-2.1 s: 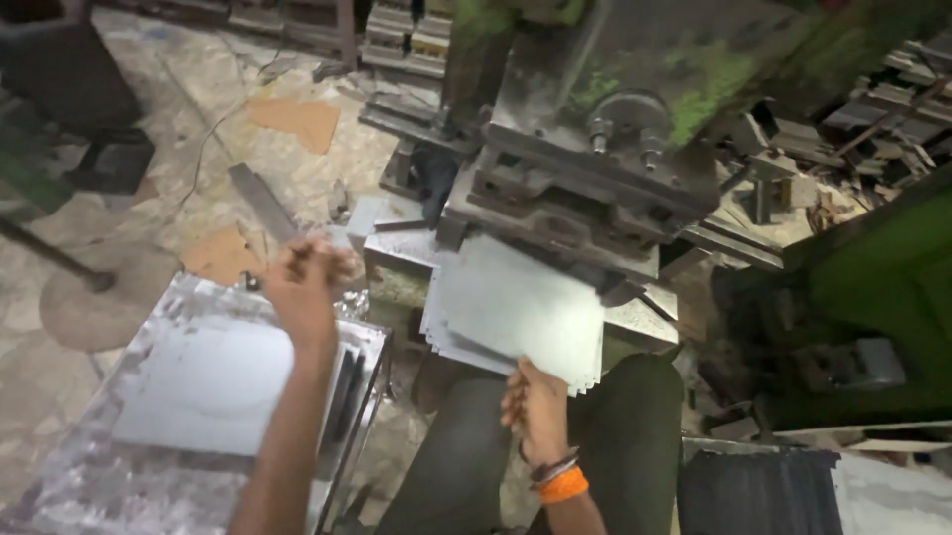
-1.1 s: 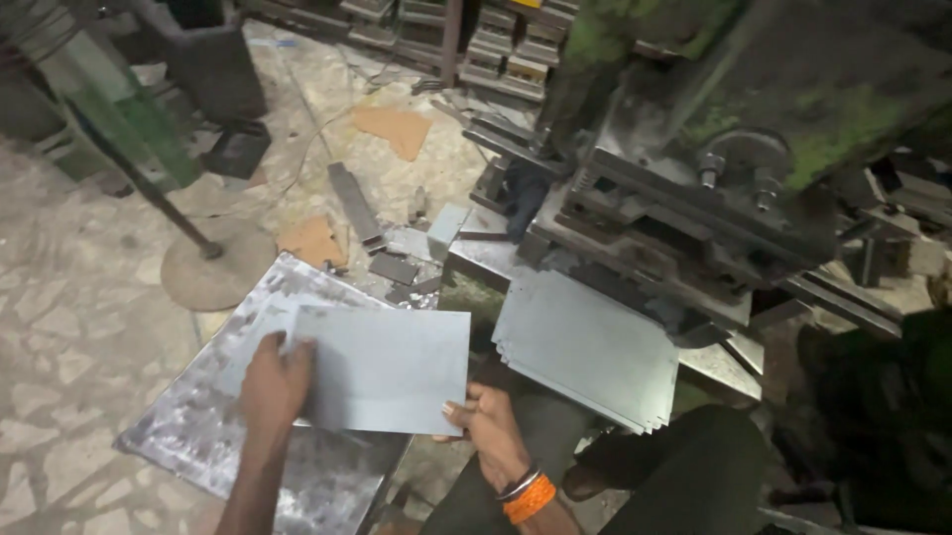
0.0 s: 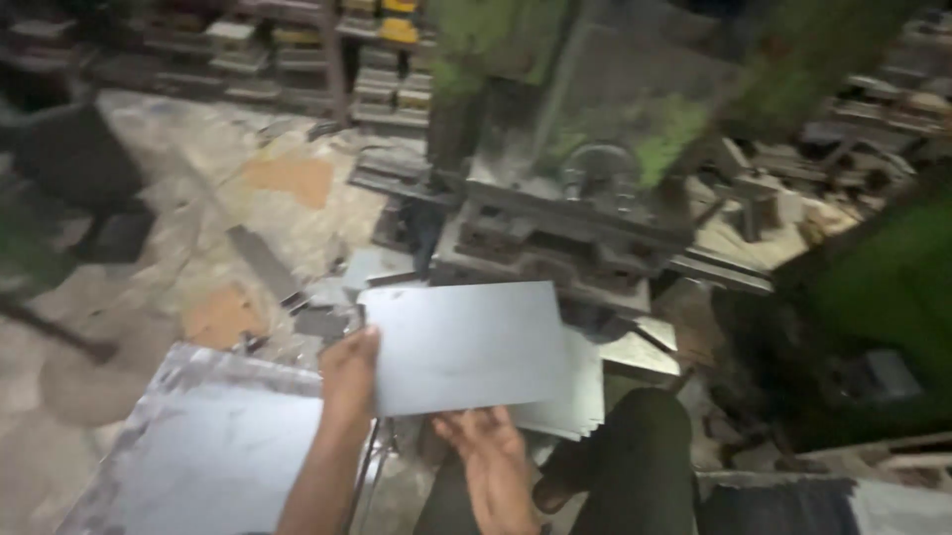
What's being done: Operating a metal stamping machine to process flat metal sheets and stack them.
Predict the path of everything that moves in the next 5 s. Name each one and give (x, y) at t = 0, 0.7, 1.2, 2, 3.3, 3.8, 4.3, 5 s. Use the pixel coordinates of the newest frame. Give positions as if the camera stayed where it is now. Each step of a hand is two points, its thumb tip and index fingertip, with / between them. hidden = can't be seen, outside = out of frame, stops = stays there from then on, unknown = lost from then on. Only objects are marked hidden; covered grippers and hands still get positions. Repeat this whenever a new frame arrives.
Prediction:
grey metal sheet: (464, 346) (549, 244) (550, 234) (552, 237) (522, 304) (508, 364) stops
grey metal sheet: (216, 461) (216, 461) (216, 461) (216, 461) (216, 461) (225, 493) (376, 374) (536, 268)
left hand: (374, 338)/(379, 333) (480, 349)/(486, 346) (496, 365)/(504, 350) (489, 371)/(497, 357) (322, 361)/(322, 348) (282, 451)/(231, 430) (285, 395)/(293, 396) (463, 306)/(477, 303)
right hand: (468, 419)/(472, 386) (540, 250)/(528, 257) (558, 236)/(543, 254) (547, 252)/(535, 263) (529, 354)/(514, 353) (366, 491)/(374, 459) (467, 411)/(457, 387) (540, 275)/(532, 292)

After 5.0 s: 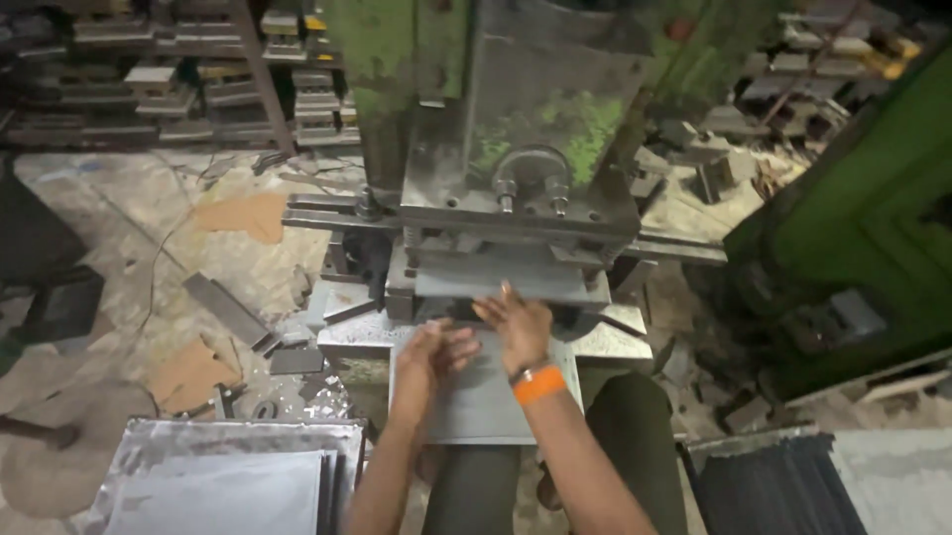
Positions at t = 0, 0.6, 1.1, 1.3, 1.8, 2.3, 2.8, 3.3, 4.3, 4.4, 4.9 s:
grey metal sheet: (498, 276) (498, 251) (511, 251) (513, 251) (509, 268) (505, 285) (486, 380) stops
grey metal sheet: (220, 498) (220, 498) (220, 498) (220, 498) (220, 498) (220, 498) (220, 498) (244, 527) (204, 516) (240, 476) (485, 331)
left hand: (431, 326)/(446, 319) (483, 383)/(492, 365) (486, 383)/(494, 368) (487, 383)/(493, 369) (486, 384)/(491, 369) (383, 366)/(390, 358) (217, 418)/(209, 404) (275, 493)/(209, 493) outside (107, 530)/(119, 531) (391, 327)/(405, 324)
right hand: (505, 282)/(500, 299) (511, 249)/(499, 265) (504, 262)/(496, 280) (505, 264)/(494, 280) (503, 266)/(491, 277) (516, 318)/(508, 328) (420, 451)/(425, 483) outside outside/(331, 483) outside/(330, 507) (511, 379)/(515, 388)

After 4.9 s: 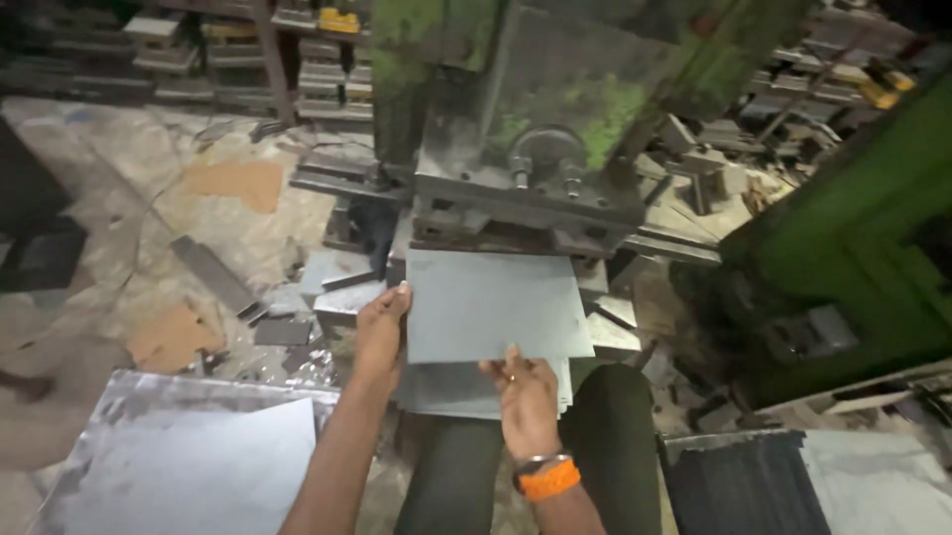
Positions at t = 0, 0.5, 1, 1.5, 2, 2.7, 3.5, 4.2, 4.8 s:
grey metal sheet: (495, 306) (526, 231) (525, 228) (530, 226) (511, 274) (486, 338) (495, 344) stops
grey metal sheet: (201, 473) (201, 473) (201, 473) (201, 473) (201, 473) (201, 473) (281, 402) (526, 241) (526, 215)
left hand: (404, 293)/(418, 291) (479, 333)/(487, 333) (485, 340)/(491, 333) (483, 340)/(490, 334) (481, 341)/(486, 336) (336, 332)/(345, 322) (264, 394)/(213, 383) (446, 264)/(461, 266) (495, 316)/(505, 312)
right hand: (516, 355)/(519, 364) (514, 242)/(505, 242) (531, 228)/(516, 244) (527, 237)/(512, 249) (522, 242)/(512, 254) (513, 367)/(506, 405) (387, 412)/(380, 400) (525, 265)/(518, 281) (532, 229)/(522, 228)

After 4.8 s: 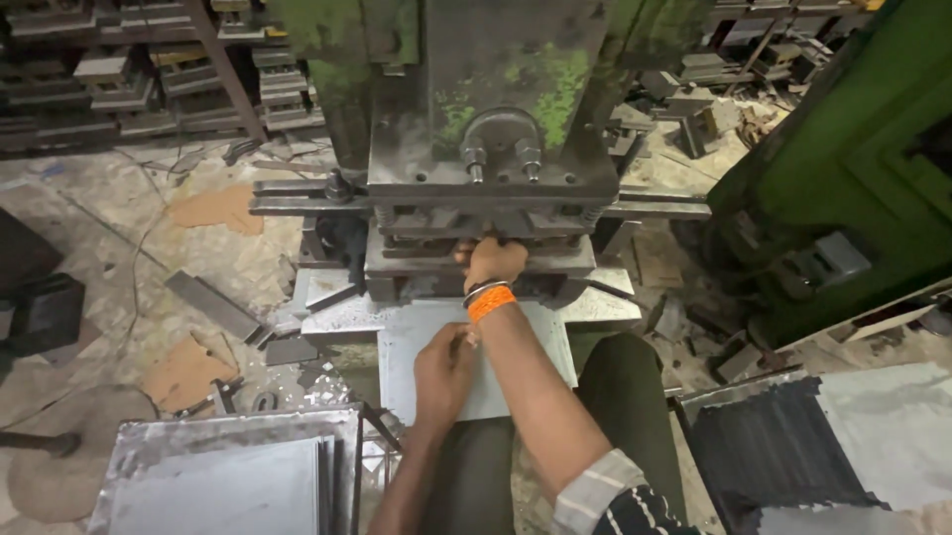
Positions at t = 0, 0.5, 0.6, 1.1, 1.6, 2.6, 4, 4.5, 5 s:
grey metal sheet: (483, 227) (492, 228) (493, 228) (488, 229) (482, 275) (469, 382) stops
grey metal sheet: (216, 490) (216, 490) (216, 490) (216, 490) (216, 490) (216, 490) (469, 314) (494, 236) (488, 234)
left hand: (468, 343)/(478, 336) (469, 346)/(480, 336) (469, 346)/(481, 336) (465, 350)/(477, 338) (466, 353)/(477, 341) (203, 442)/(187, 419) (375, 350)/(376, 336) (462, 351)/(477, 348) (474, 361)/(486, 355)
right hand: (497, 234)/(487, 235) (485, 246)/(482, 252) (484, 244)/(480, 252) (482, 246)/(478, 256) (486, 253)/(480, 257) (429, 427)/(432, 461) (489, 377)/(498, 385) (504, 235)/(476, 244) (497, 233)/(481, 244)

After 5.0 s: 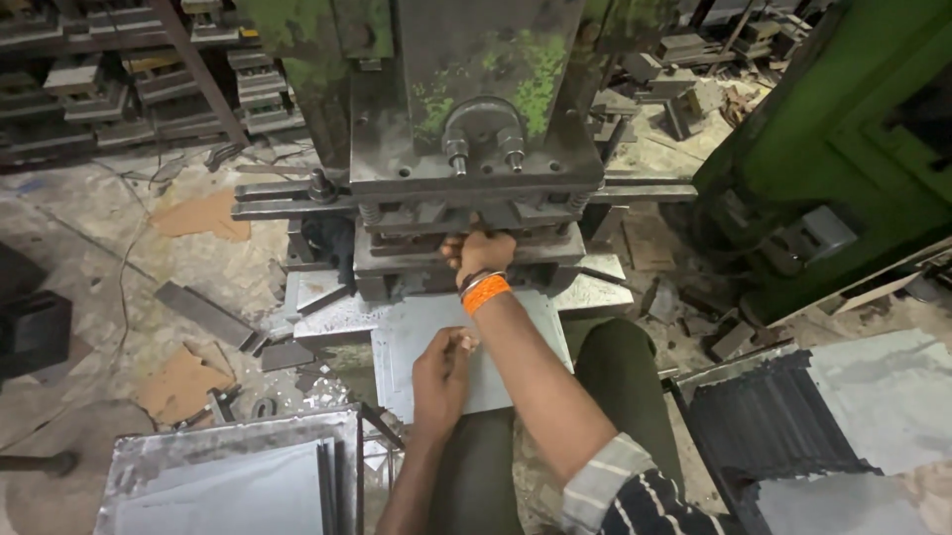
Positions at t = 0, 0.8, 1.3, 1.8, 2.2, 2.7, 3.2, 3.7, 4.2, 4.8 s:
grey metal sheet: (473, 220) (473, 218) (479, 233) (484, 247) (440, 349) (446, 368) stops
grey metal sheet: (220, 495) (220, 495) (220, 495) (220, 495) (220, 495) outside outside outside outside (391, 353)
left hand: (464, 343)/(476, 337) (462, 348)/(469, 334) (459, 344)/(471, 337) (406, 352)/(417, 342) (187, 421)/(183, 410) (271, 503)/(208, 504) outside outside outside (324, 416)/(327, 385)
right hand: (480, 218)/(465, 229) (474, 231)/(463, 250) (470, 236)/(467, 247) (499, 270)/(493, 274) (456, 404)/(459, 432) outside outside/(314, 514) outside/(309, 502) outside/(283, 502) (433, 418)/(439, 402)

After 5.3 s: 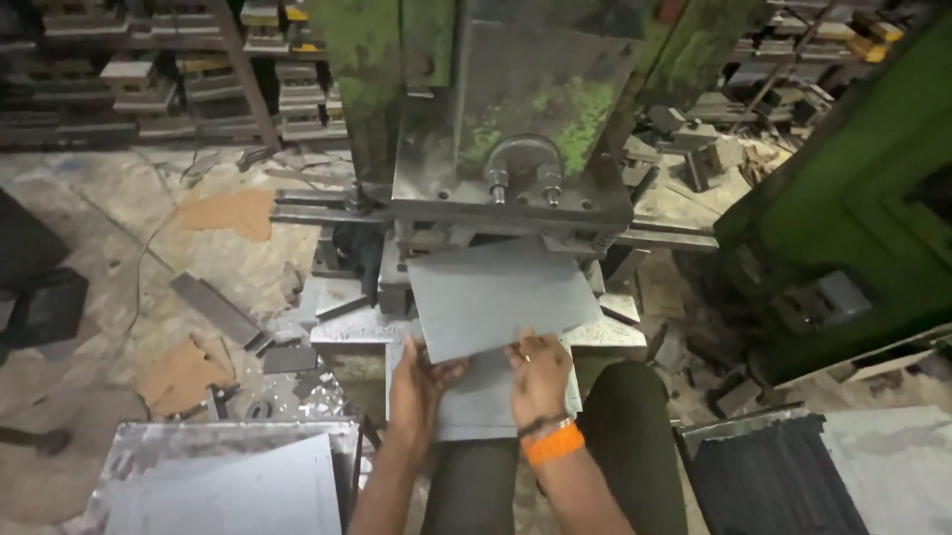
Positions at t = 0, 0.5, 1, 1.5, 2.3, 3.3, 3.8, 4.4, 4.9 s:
grey metal sheet: (501, 297) (499, 252) (501, 248) (503, 244) hidden (472, 370) stops
grey metal sheet: (231, 490) (231, 490) (231, 490) (231, 490) (231, 490) (231, 516) (260, 493) (245, 483) (263, 499)
left hand: (405, 340)/(443, 334) (407, 347)/(443, 339) (435, 348)/(459, 341) (444, 349)/(463, 342) (469, 362)/(472, 354) (267, 489)/(206, 479) (165, 533)/outside (131, 528)/(110, 531) (131, 513)/(62, 507)
right hand: (528, 340)/(533, 343) (489, 252)/(481, 259) (508, 249)/(499, 257) (503, 256)/(494, 270) (504, 262)/(495, 256) (347, 522)/(348, 512) (345, 506)/(337, 491) (335, 508)/(335, 495) (349, 485)/(361, 490)

